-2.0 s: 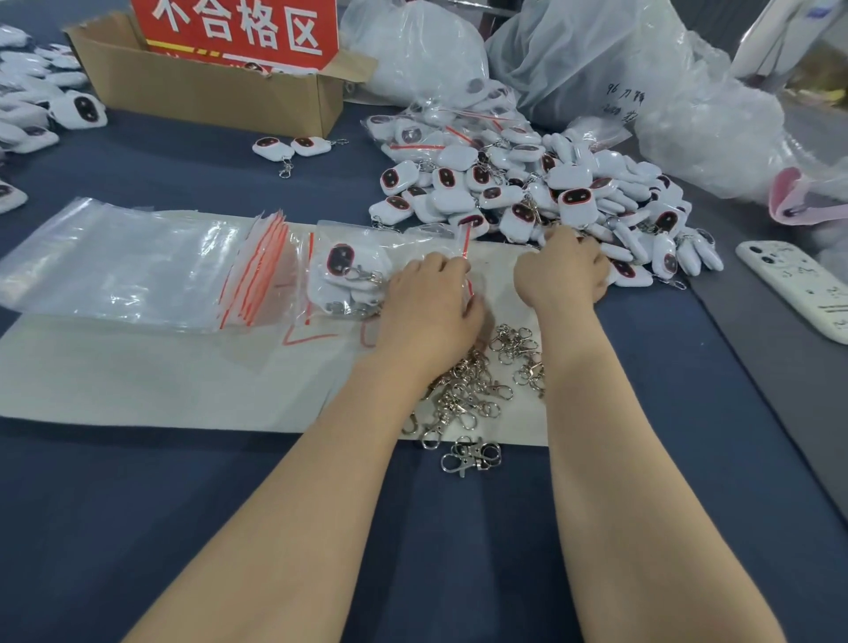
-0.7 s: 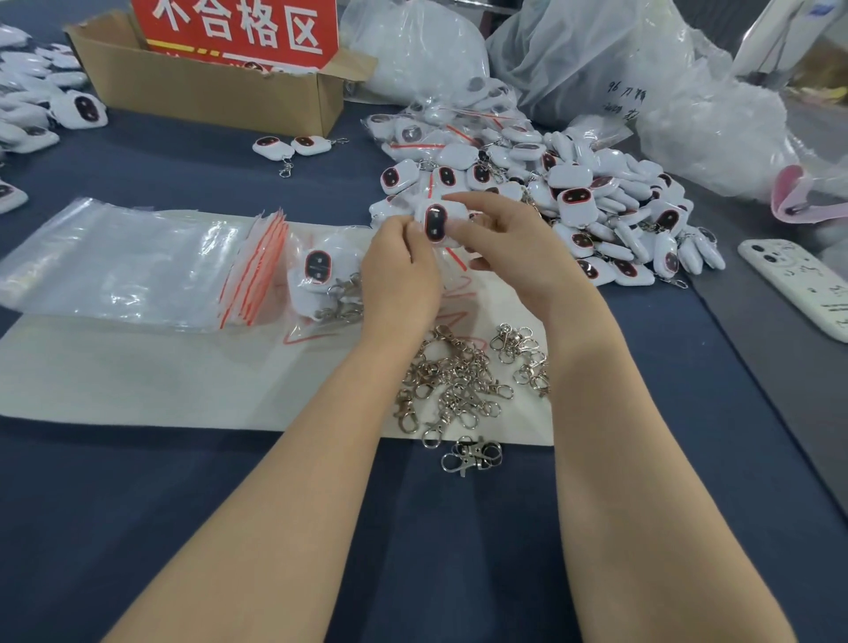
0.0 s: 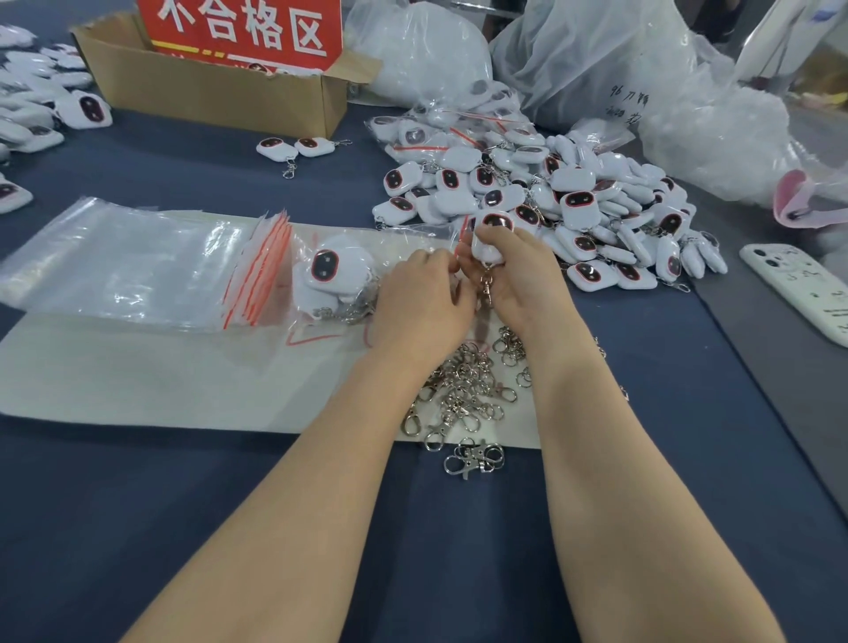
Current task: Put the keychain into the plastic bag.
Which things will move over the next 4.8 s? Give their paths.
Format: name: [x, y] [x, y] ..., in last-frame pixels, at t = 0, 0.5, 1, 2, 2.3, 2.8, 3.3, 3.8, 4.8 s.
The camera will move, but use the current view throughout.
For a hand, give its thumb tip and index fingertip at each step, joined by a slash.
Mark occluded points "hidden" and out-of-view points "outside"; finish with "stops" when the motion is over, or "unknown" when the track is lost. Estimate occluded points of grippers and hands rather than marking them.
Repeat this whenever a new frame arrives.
white robot-face keychain: [490, 239] [497, 237] [486, 234] [484, 220] [464, 179] [473, 199] hidden hidden hidden
left hand: [464, 271]/[455, 266] [467, 274]/[454, 264] [465, 277]/[453, 266] [457, 271]/[448, 262] [451, 273]/[452, 255] [463, 246]/[454, 226] [478, 243]/[472, 205] [465, 228]/[467, 196] [469, 272]/[455, 254]
right hand: [474, 231]/[473, 230] [482, 225]/[476, 225] [471, 223]/[464, 224] [474, 225]/[465, 209] [454, 175]/[456, 166] [470, 188]/[479, 191] [471, 234]/[444, 242] [493, 199]/[468, 196] [489, 244]/[492, 229]

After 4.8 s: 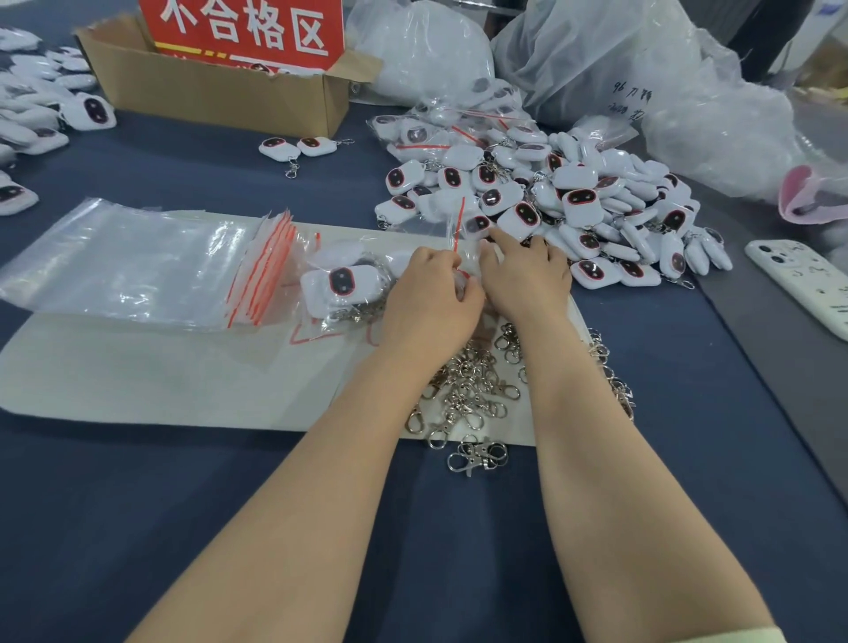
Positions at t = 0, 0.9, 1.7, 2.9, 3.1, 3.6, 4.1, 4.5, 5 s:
white robot-face keychain: [519, 220] [515, 237] [503, 227] [494, 226] [494, 227] [486, 227] [488, 227] [491, 226] [475, 234]
left hand: [471, 270]/[457, 252] [473, 271]/[457, 252] [477, 275]/[463, 251] [477, 273]/[469, 246] [476, 273]/[469, 248] [477, 272]/[471, 251] [475, 274]/[469, 253] [478, 274]/[471, 252] [475, 238]/[487, 209]
right hand: [490, 242]/[494, 227] [499, 225]/[517, 221] [490, 218]/[485, 219] [486, 214]/[477, 214] [479, 221]/[477, 221] [487, 219]/[470, 219] [479, 241]/[467, 220] [486, 240]/[490, 209] [483, 219]/[476, 221]

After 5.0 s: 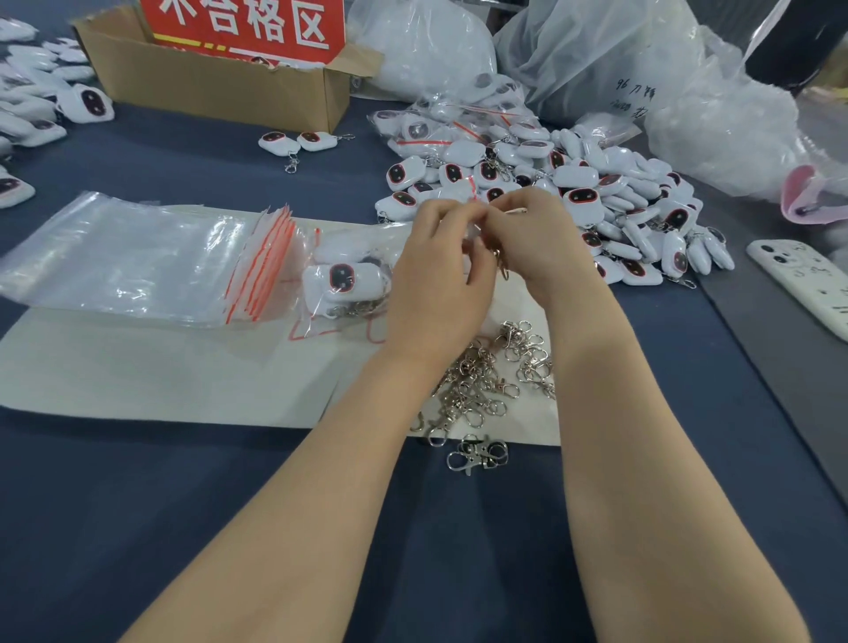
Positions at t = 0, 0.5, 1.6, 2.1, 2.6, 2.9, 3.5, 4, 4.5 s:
clear zip bag of keychains: [372, 269] [376, 273] [463, 194] [466, 224] [467, 220] [467, 212] [480, 213] stops
left hand: [475, 237]/[487, 207] [483, 240]/[487, 203] [413, 226]/[372, 209] [453, 239]/[451, 230] [454, 239]/[466, 234] [451, 230]/[457, 227] [436, 218]/[450, 224] [448, 255]/[459, 235] [483, 273]/[479, 245]
right hand: [484, 217]/[476, 219] [487, 178]/[471, 232] [518, 143]/[498, 135] [499, 173]/[496, 190] [477, 204]/[502, 177] [484, 202]/[495, 158] [498, 199]/[505, 152] [512, 198]/[522, 159] [512, 194]/[520, 156]

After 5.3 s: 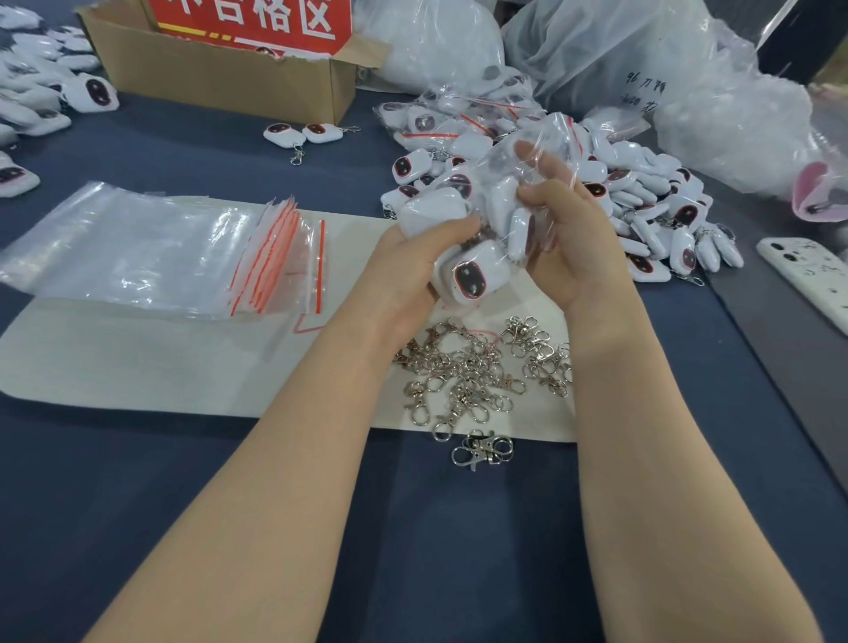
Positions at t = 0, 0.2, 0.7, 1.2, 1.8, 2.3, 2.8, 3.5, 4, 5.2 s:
clear zip bag of keychains: [484, 216] [482, 216] [465, 224] [415, 246] [350, 269] [362, 270] [358, 273] [358, 274] [358, 272] [348, 269]
white robot-face keychain: hidden hidden hidden [606, 267] hidden hidden [464, 230] [501, 234] [485, 224] [481, 141]
left hand: [479, 228]/[482, 219] [476, 230]/[477, 219] [466, 236]/[466, 227] [372, 188]/[345, 146] [408, 249]/[416, 214] [447, 254]/[462, 233] [464, 249]/[449, 249] [445, 253]/[447, 227] [446, 253]/[448, 235] [439, 241]/[434, 200]
right hand: [510, 196]/[506, 148] [508, 197]/[503, 151] [492, 200]/[489, 163] [428, 203]/[417, 226] [570, 254]/[588, 238] [614, 185]/[588, 207] [452, 199]/[445, 235] [486, 221]/[482, 225] [466, 214]/[468, 213] [470, 149]/[480, 138]

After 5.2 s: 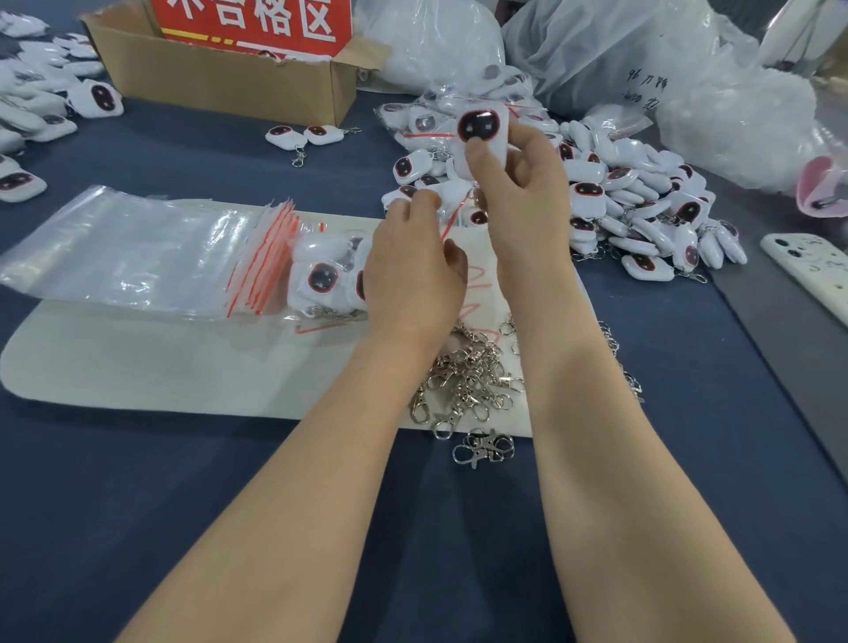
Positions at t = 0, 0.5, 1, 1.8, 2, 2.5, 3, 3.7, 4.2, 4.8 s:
clear zip bag of keychains: [350, 269] [333, 265] [337, 263] [356, 271] stops
white robot-face keychain: [481, 138] [440, 191] hidden hidden hidden hidden hidden hidden hidden hidden
white robot-face keychain: [580, 228] [580, 228] [580, 228] [566, 222] [563, 221] [557, 218] [543, 218] [568, 188] [495, 228] [501, 217]
left hand: [441, 240]/[435, 198] [411, 201]/[408, 191] [427, 195]/[432, 177] [457, 238]/[456, 223] [463, 241]/[458, 225] [467, 243]/[460, 232] stops
right hand: [471, 146]/[481, 135] [424, 206]/[460, 196] [426, 215]/[427, 239] [543, 223]/[529, 207] [541, 238]/[556, 215] [533, 242]/[539, 224] [508, 240]/[522, 223] [550, 184]/[571, 186] [484, 200]/[481, 217] [479, 205]/[480, 209]

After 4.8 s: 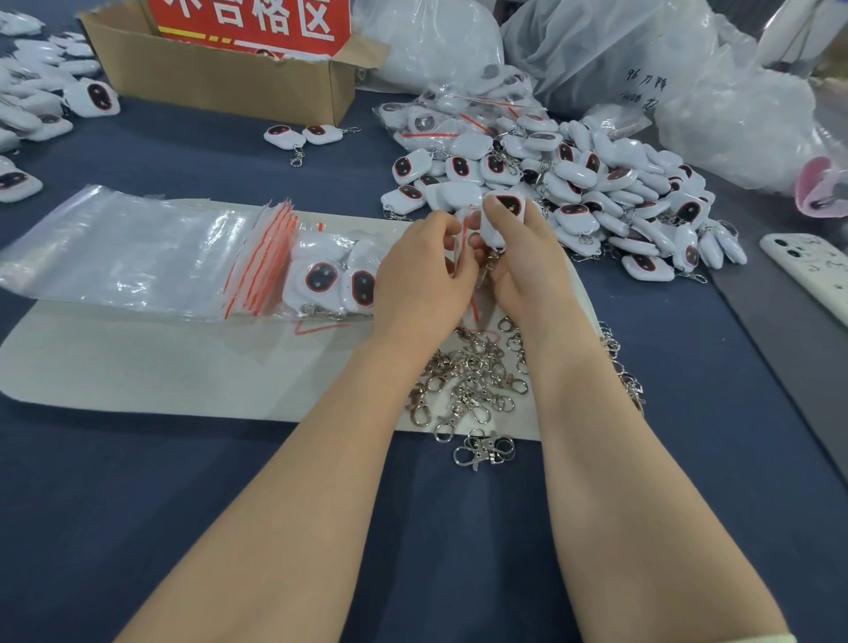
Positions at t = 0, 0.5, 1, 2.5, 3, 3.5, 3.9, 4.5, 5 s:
white robot-face keychain: [501, 217] [490, 219] [487, 215] [466, 207] hidden hidden hidden hidden hidden
left hand: [471, 240]/[462, 230] [471, 244]/[459, 227] [467, 245]/[457, 216] [430, 217]/[444, 182] [434, 211]/[451, 182] [458, 266]/[472, 253] [456, 260]/[468, 252] [453, 257]/[466, 246] [448, 253]/[459, 238]
right hand: [479, 205]/[480, 209] [483, 201]/[465, 204] [469, 230]/[450, 213] [431, 223]/[446, 218] [415, 227]/[411, 223] [471, 238]/[477, 216] [463, 243]/[466, 214] [463, 248]/[457, 208] [459, 240]/[462, 200]

